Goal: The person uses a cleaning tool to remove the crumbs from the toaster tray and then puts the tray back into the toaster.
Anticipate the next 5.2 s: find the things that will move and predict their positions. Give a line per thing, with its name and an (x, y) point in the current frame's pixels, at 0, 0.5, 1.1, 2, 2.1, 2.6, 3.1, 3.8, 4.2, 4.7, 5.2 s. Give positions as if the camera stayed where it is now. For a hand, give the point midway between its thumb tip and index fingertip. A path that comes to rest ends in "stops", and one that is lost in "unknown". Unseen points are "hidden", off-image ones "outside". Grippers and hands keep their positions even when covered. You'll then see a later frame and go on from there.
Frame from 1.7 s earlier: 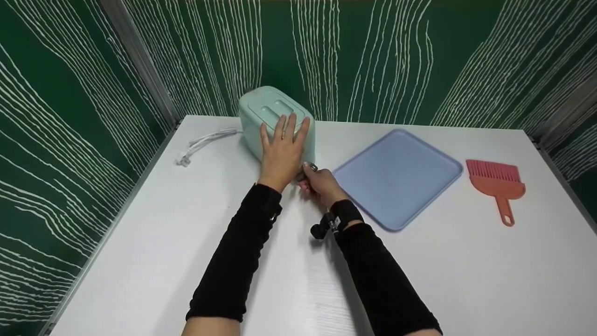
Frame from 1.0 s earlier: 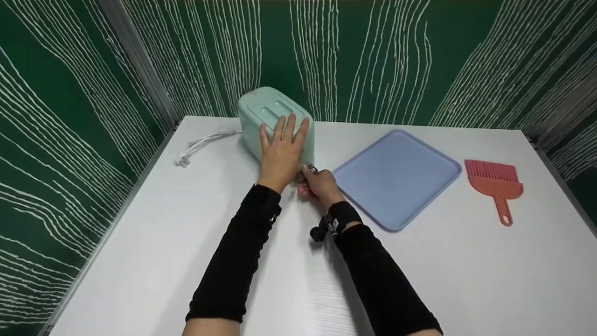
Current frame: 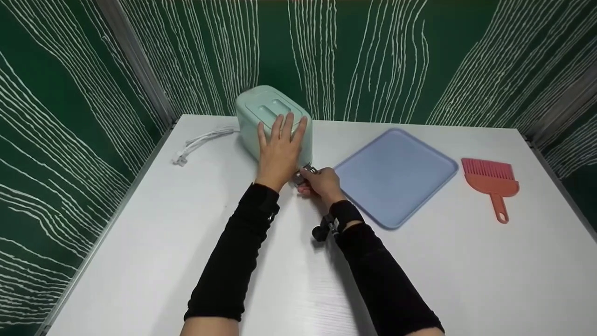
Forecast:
right hand: (314, 173) (316, 174) (315, 174) (319, 176) (319, 176) (320, 179) (322, 180) (324, 183) (327, 185) (329, 186) (330, 189)

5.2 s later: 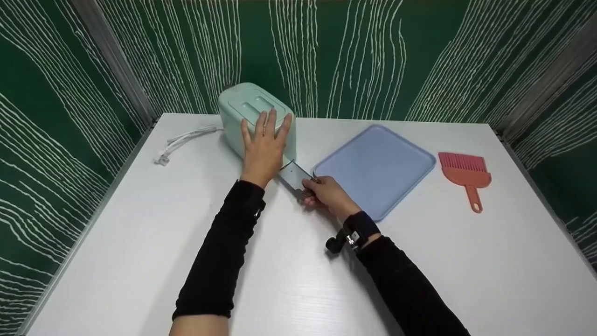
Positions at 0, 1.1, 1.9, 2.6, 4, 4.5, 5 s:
metal toaster crumb tray: (295, 175) (298, 178) (301, 181) (304, 183) (342, 168) (352, 164) (355, 162)
right hand: (314, 184) (320, 188) (325, 191) (329, 195) (366, 185) (372, 180) (374, 176)

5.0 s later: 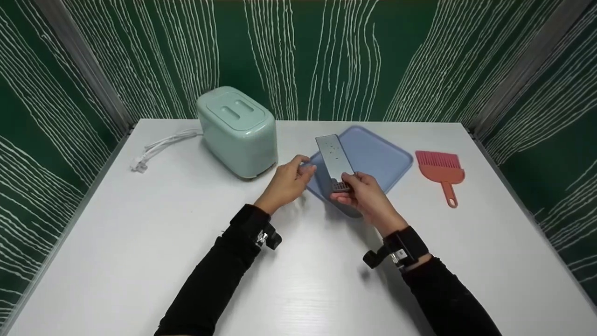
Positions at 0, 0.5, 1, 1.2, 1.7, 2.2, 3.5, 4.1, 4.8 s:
metal toaster crumb tray: (335, 162) (335, 163) (339, 161) (338, 161) (335, 168) (330, 168) (324, 167) (327, 168) (331, 169)
pink and orange hand brush: (441, 172) (441, 172) (441, 172) (441, 172) (441, 172) (441, 172) hidden (440, 167) (391, 149)
left hand: (326, 163) (350, 171) (353, 170) (351, 170) (343, 172) (337, 174) (329, 170) (332, 173) (336, 174)
right hand: (354, 175) (353, 177) (352, 180) (349, 181) (358, 184) (396, 176) unknown

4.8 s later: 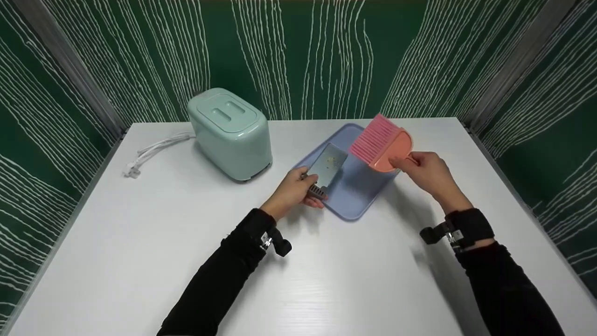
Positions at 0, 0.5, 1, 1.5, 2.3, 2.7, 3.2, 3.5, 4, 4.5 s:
metal toaster crumb tray: (326, 169) (320, 185) (322, 185) (325, 176) (328, 171) (330, 170) (332, 170) (330, 169) (326, 170) (332, 169)
pink and orange hand brush: (385, 147) (350, 161) (352, 163) (359, 159) (371, 155) (376, 153) (386, 150) (380, 152) (365, 163) (377, 157)
right hand: (410, 165) (375, 176) (379, 177) (383, 175) (393, 170) (400, 167) (408, 164) (404, 167) (391, 178) (402, 171)

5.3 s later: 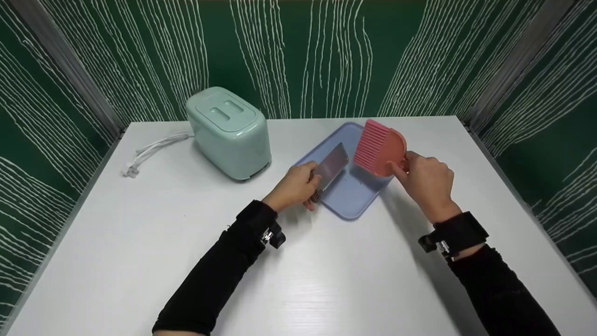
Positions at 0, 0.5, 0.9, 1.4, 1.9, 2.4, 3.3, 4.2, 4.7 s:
pink and orange hand brush: (384, 150) (381, 150) (384, 154) (375, 172) (361, 187) (369, 180) (380, 172) (451, 162) (451, 171)
right hand: (409, 165) (403, 165) (408, 171) (403, 185) (387, 195) (394, 191) (404, 185) (471, 178) (475, 185)

